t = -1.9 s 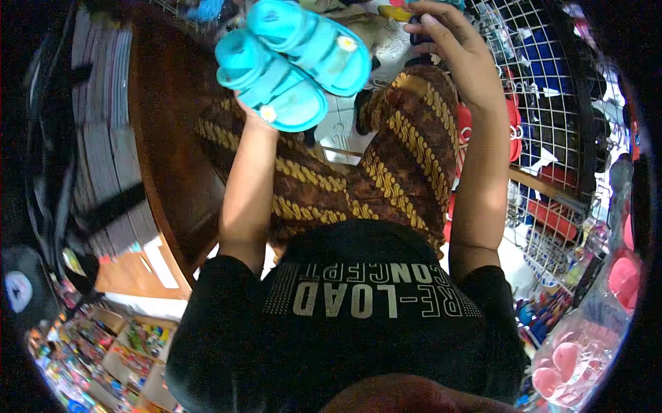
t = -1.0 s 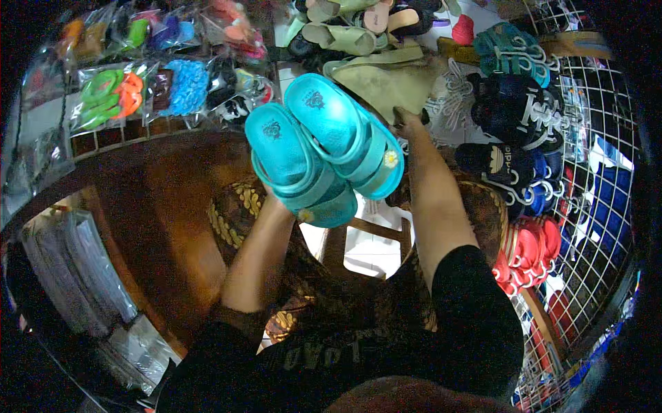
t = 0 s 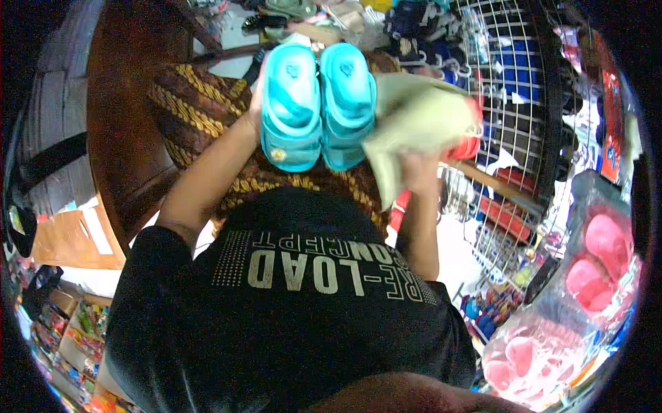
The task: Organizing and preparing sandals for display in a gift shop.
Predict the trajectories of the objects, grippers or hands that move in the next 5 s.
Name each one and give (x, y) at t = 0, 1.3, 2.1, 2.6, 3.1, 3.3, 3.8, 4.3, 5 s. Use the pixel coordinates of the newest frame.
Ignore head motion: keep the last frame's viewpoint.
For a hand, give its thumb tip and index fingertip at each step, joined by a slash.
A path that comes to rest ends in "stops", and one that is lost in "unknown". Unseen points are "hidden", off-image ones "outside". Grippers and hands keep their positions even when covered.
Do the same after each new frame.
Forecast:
pair of turquoise sandals with daisies: (318, 105) (301, 151) (300, 137) (294, 139) (282, 137) (287, 138) (287, 137) (297, 131) (285, 136)
pale green cloth: (419, 122) (408, 124) (398, 140) (362, 131) (352, 127) (343, 123) (325, 120) (338, 108) (266, 106)
left hand: (266, 55)/(306, 62) (257, 84)/(339, 94) (274, 65)/(320, 73) (258, 78)/(293, 92) (264, 73)/(281, 92) (266, 75)/(286, 94) (271, 76)/(293, 92) (244, 70)/(298, 93) (266, 73)/(299, 80)
right hand: (389, 144)/(398, 117) (361, 133)/(359, 114) (450, 150)/(436, 129) (361, 198)/(361, 186) (339, 159)/(346, 133) (342, 160)/(345, 137) (341, 162)/(347, 133) (343, 154)/(345, 131) (310, 158)/(311, 149)

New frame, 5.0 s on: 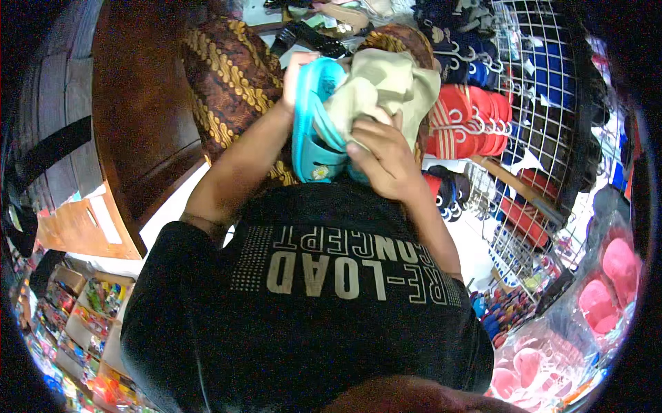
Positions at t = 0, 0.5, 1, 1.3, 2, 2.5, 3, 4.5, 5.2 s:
pair of turquoise sandals with daisies: (319, 119) (338, 102) (318, 80) (328, 109) (335, 119) (339, 122) (341, 123) (344, 133) (333, 115)
pale green cloth: (385, 93) (466, 118) (355, 117) (479, 154) (411, 125) (411, 122) (412, 113) (427, 116) (429, 109)
left hand: (300, 49)/(338, 60) (292, 33)/(315, 50) (288, 31)/(315, 49) (281, 35)/(317, 57) (275, 43)/(318, 64) (274, 44)/(316, 68) (279, 54)/(319, 80) (284, 55)/(356, 74) (249, 49)/(314, 51)
right hand: (348, 146)/(347, 135) (520, 145)/(506, 119) (346, 179)/(342, 159) (531, 189)/(518, 161) (384, 186)/(380, 169) (432, 167)/(422, 158) (412, 168)/(409, 158) (449, 132)/(438, 121) (362, 154)/(404, 110)

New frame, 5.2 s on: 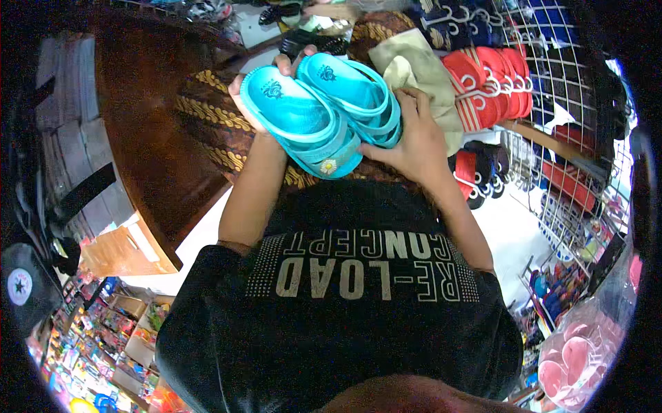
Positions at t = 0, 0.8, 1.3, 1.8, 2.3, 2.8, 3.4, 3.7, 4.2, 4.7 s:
pair of turquoise sandals with daisies: (321, 114) outside outside outside outside outside outside outside outside outside
pale green cloth: (422, 81) outside (314, 10) outside outside outside outside outside outside outside
left hand: (228, 77)/(281, 61) (165, 15)/outside outside outside outside outside outside outside outside outside
right hand: (366, 144)/(397, 89) outside outside outside outside outside outside outside outside outside

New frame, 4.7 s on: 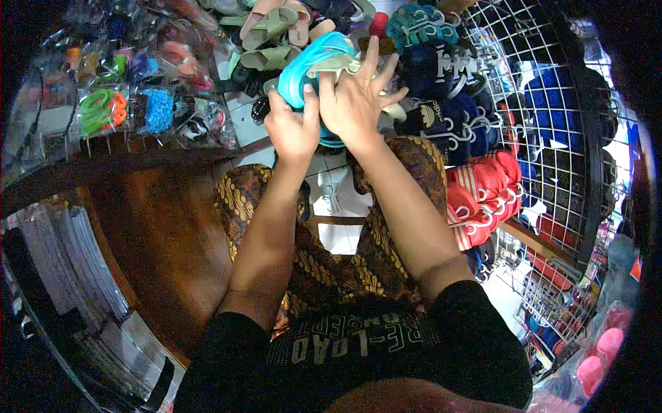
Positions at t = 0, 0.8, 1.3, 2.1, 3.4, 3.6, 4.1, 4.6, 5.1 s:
pair of turquoise sandals with daisies: (310, 74) (288, 85) (313, 111) (341, 267) (352, 226) (355, 229) (352, 227) (341, 227) (347, 220)
pale green cloth: (341, 67) (344, 51) (498, 141) (417, 266) (407, 270) (399, 262) (404, 260) (448, 263) (396, 266)
left hand: (307, 88)/(295, 92) (251, 87)/(247, 82) (255, 115)/(266, 106) (327, 228)/(332, 217) (319, 201)/(321, 193) (327, 208)/(328, 199) (322, 206)/(321, 197) (304, 199)/(307, 192) (315, 199)/(320, 197)
right hand: (320, 78)/(338, 68) (380, 48)/(352, 34) (544, 166)/(535, 131) (392, 303)/(397, 285) (369, 307)/(387, 282) (364, 289)/(389, 258) (369, 282)/(392, 255) (445, 283)/(437, 264) (383, 294)/(393, 271)

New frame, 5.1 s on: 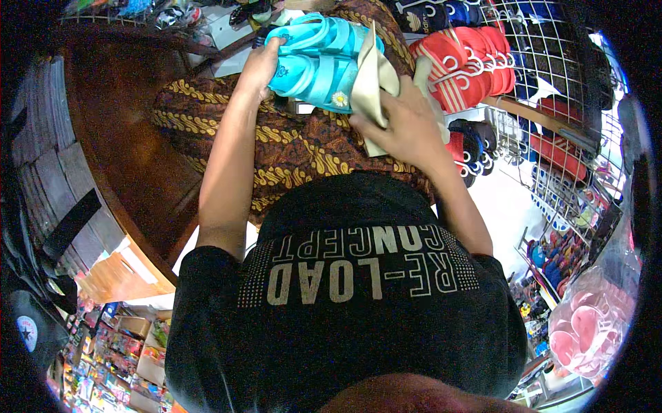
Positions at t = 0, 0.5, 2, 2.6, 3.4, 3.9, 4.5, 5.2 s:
pair of turquoise sandals with daisies: (321, 64) (312, 63) outside outside outside (298, 25) (255, 21) outside
pale green cloth: (378, 85) (356, 88) outside outside outside (347, 6) outside outside
left hand: (282, 38)/(290, 46) (283, 37)/(291, 44) outside outside (189, 12)/outside (257, 33)/(270, 27) (223, 28)/(232, 19) outside
right hand: (367, 120)/(375, 97) (356, 112)/(366, 82) outside outside outside (348, 13)/outside outside outside

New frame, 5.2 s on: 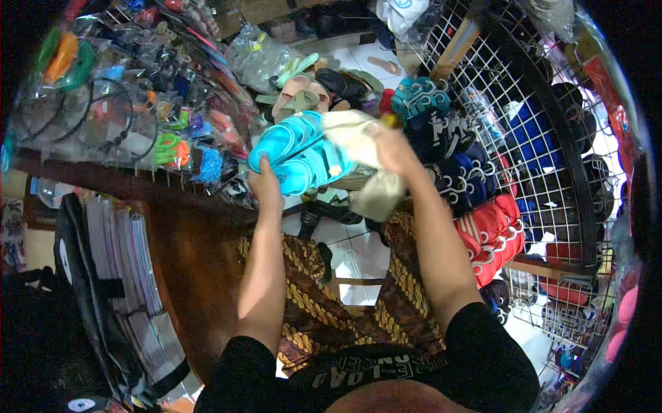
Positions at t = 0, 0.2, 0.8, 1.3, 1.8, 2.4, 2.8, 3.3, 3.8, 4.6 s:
pair of turquoise sandals with daisies: (300, 153) (313, 158) (315, 176) (315, 162) (292, 143) (265, 142) (292, 159) (299, 175) (302, 167) (328, 231)
pale green cloth: (362, 153) (391, 123) (321, 134) (360, 126) (360, 152) (328, 178) (335, 182) (335, 182) (335, 182) hidden
left hand: (265, 156)/(267, 152) (281, 148)/(279, 146) (285, 149)/(282, 152) (276, 151)/(277, 151) (256, 144)/(263, 142) (245, 147)/(256, 139) (259, 158)/(267, 157) (264, 169)/(269, 174) (269, 165)/(270, 167) (301, 207)/(302, 205)
right hand: (375, 125)/(374, 125) (417, 104)/(389, 100) (330, 147)/(332, 130) (384, 109)/(359, 115) (381, 107)/(374, 120) (333, 200)/(347, 195) (354, 244)/(359, 245) (373, 212)/(378, 209) (371, 209)/(372, 210) (398, 337)/(392, 309)

